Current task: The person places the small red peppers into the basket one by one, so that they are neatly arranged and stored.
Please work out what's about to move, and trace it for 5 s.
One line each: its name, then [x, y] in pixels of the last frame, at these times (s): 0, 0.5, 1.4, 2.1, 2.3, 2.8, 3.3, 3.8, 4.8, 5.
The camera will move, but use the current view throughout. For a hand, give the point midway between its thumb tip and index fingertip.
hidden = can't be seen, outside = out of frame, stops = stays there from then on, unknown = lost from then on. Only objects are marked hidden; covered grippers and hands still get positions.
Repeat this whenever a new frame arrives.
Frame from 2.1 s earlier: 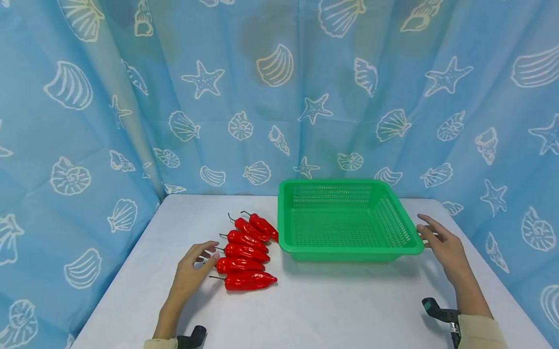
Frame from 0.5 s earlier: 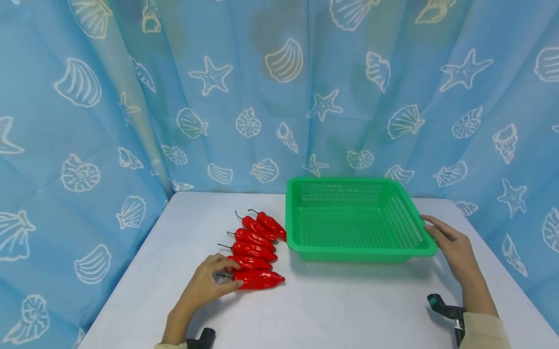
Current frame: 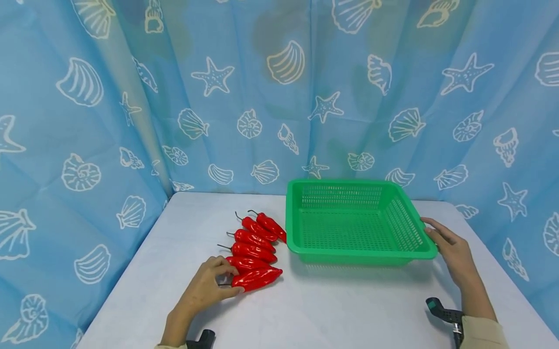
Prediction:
small red pepper: [256, 279] [260, 281] [276, 243] [312, 220] [320, 221] [338, 219] [356, 225] [371, 231] [379, 234] [379, 237]
left hand: [248, 279] [251, 277] [267, 234] [304, 208] [312, 205] [331, 202] [350, 207] [366, 213] [378, 216] [381, 220]

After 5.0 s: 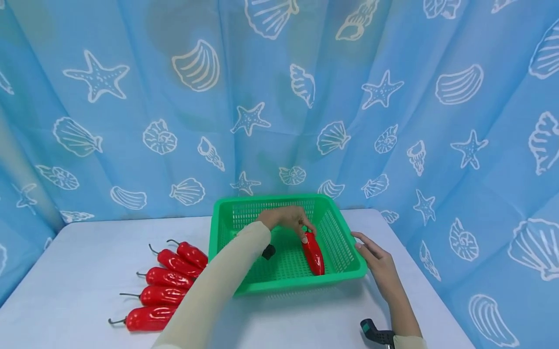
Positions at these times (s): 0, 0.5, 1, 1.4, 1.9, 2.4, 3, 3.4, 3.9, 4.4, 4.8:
left hand: [315, 235] [317, 236] [311, 220] [277, 217] [232, 231] [173, 275] [154, 313] [152, 303] [157, 300] [159, 304] [158, 308]

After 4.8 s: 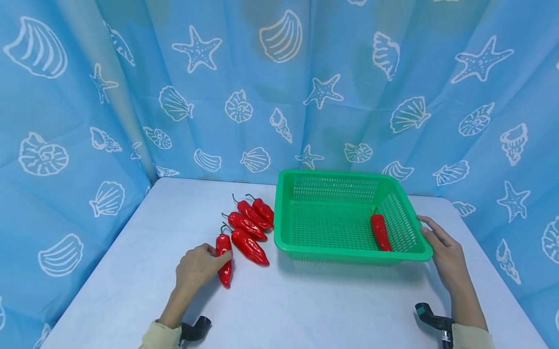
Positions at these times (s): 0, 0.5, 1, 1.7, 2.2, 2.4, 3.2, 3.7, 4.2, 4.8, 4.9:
small red pepper: [224, 260] [215, 252] [227, 243] [253, 222] [275, 213] [284, 212] [319, 205] [335, 203] [350, 208] [358, 213] [358, 214]
left hand: [229, 255] [219, 247] [230, 236] [254, 213] [276, 206] [286, 204] [318, 199] [333, 200] [346, 204] [354, 208] [355, 209]

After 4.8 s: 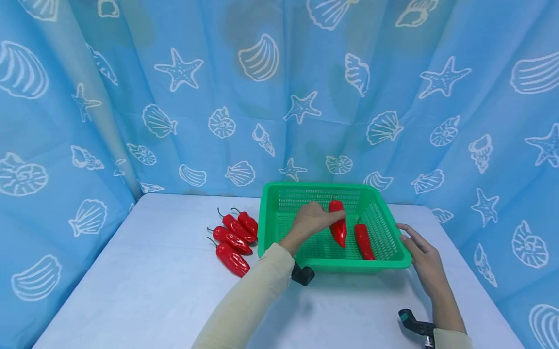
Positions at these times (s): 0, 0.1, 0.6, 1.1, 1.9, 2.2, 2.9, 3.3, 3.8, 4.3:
small red pepper: [337, 223] [338, 224] [341, 229] [342, 231] [348, 238] [349, 242] stops
left hand: [336, 219] [336, 219] [341, 222] [342, 224] [348, 231] [349, 235] [347, 233] [340, 221] [303, 196] [252, 217]

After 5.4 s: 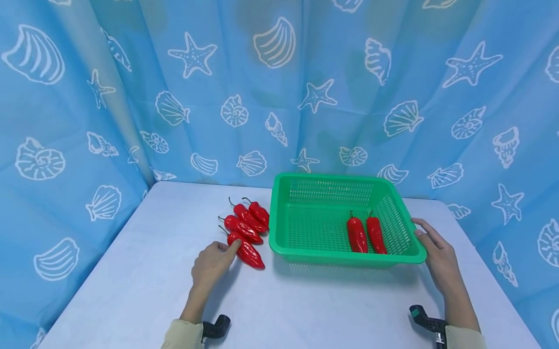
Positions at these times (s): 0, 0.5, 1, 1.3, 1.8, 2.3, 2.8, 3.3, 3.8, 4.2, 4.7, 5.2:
small red pepper: [246, 250] [246, 249] [236, 255] [234, 255] [236, 249] [239, 243] [248, 243] [261, 232] [272, 229] [282, 224] [293, 223] [302, 216]
left hand: [238, 246] [245, 246] [240, 250] [237, 247] [238, 239] [243, 232] [252, 230] [263, 219] [272, 218] [284, 216] [294, 213] [304, 209]

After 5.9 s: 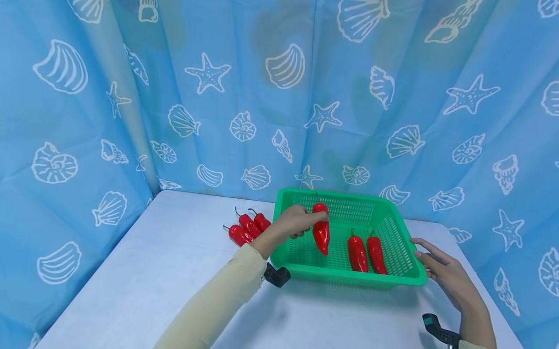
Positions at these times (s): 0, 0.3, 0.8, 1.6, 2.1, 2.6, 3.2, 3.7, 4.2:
small red pepper: [321, 228] [329, 225] [339, 229] [343, 242] [342, 250] stops
left hand: [321, 222] [329, 219] [340, 220] [344, 232] [345, 240] [343, 239] [328, 219] [306, 201] [262, 208]

